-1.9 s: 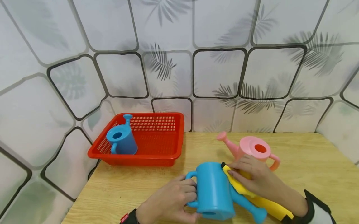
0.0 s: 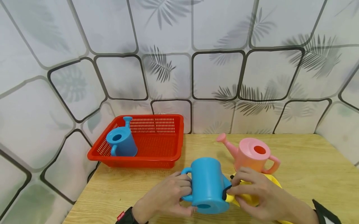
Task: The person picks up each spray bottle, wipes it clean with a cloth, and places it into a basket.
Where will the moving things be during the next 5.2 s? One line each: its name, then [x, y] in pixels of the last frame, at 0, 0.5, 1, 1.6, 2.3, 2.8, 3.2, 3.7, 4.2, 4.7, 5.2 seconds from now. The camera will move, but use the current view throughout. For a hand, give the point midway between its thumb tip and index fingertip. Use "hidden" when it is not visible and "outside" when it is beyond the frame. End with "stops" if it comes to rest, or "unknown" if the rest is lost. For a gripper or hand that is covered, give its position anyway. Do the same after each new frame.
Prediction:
blue watering can: [208, 185] [210, 187] [207, 186] [202, 185] [206, 186] [212, 193] [207, 182] [144, 127] [145, 134] [145, 135] [147, 139]
left hand: [192, 203] [192, 207] [190, 205] [186, 203] [189, 204] [197, 210] [190, 201] [144, 149] [142, 152] stops
right hand: [232, 198] [232, 178] [231, 182] [244, 200] [242, 202] [237, 202] [243, 182] [248, 210] stops

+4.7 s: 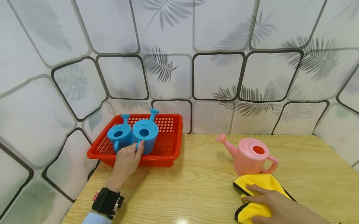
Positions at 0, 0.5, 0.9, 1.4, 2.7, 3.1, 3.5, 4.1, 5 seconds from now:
pink watering can: [251, 157] [251, 157] [251, 157] [251, 157] [212, 167] [206, 168] [210, 176] [210, 176] [207, 167]
yellow cloth with black trim: [261, 196] [261, 196] [261, 196] [296, 197] [296, 184] [292, 181] [255, 188] [246, 187] [250, 190]
left hand: [141, 150] [141, 150] [142, 151] [148, 147] [207, 165] [194, 164] [195, 162] [198, 163] [191, 159]
right hand: [246, 208] [246, 208] [247, 206] [283, 170] [287, 172] [264, 158] [218, 165] [207, 163] [205, 195]

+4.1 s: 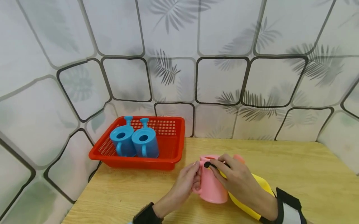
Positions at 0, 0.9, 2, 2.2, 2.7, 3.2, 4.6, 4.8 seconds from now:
pink watering can: [213, 180] [210, 171] [213, 180] [213, 182] [213, 185] [212, 186] [208, 177] [208, 177]
yellow cloth with black trim: [250, 193] [254, 196] [260, 192] [247, 195] [241, 199] [243, 201] [259, 198] [259, 198]
left hand: [200, 166] [194, 163] [195, 168] [196, 169] [197, 171] [196, 173] [189, 166] [189, 166]
right hand: [210, 167] [207, 199] [212, 184] [215, 177] [219, 174] [219, 174] [214, 206] [215, 206]

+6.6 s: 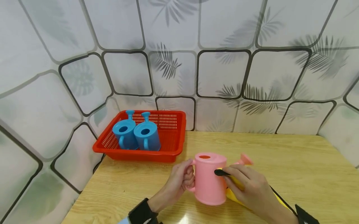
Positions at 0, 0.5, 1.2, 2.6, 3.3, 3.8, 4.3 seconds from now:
yellow cloth with black trim: [241, 192] [256, 190] [256, 189] [255, 189] [257, 191] [258, 191] [246, 191]
left hand: [189, 167] [185, 163] [186, 167] [191, 165] [186, 161] [188, 163] [190, 166]
right hand: [222, 175] [213, 204] [218, 189] [221, 183] [214, 203] [219, 186] [230, 172]

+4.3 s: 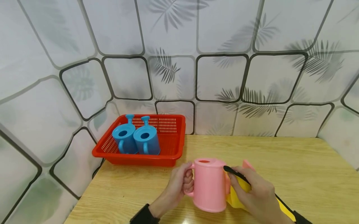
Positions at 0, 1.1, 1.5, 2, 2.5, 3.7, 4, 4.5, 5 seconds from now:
pink watering can: [210, 184] [205, 179] [203, 177] [209, 183] [209, 185] [209, 179] [211, 173] [212, 172] [212, 170]
yellow cloth with black trim: [247, 194] [256, 193] [256, 192] [249, 199] [249, 195] [248, 197] [247, 197] [251, 195] [256, 193]
left hand: [190, 169] [184, 167] [183, 165] [187, 171] [188, 171] [189, 171] stops
right hand: [230, 174] [219, 197] [219, 198] [230, 181] [242, 170] [231, 183] [236, 181] [229, 187] [216, 200]

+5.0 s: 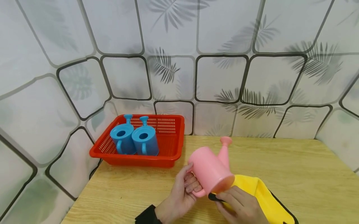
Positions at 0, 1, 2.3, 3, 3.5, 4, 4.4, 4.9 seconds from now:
pink watering can: [211, 171] [208, 172] [205, 167] [204, 163] [204, 164] [204, 165] stops
yellow cloth with black trim: [256, 195] [248, 199] [243, 199] [253, 193] [254, 193] [252, 196] [244, 201] [243, 198]
left hand: [189, 171] [187, 171] [183, 168] [182, 164] [182, 165] stops
right hand: [215, 202] [229, 185] [231, 180] [210, 194] [212, 195] [219, 190] [228, 181] [233, 178]

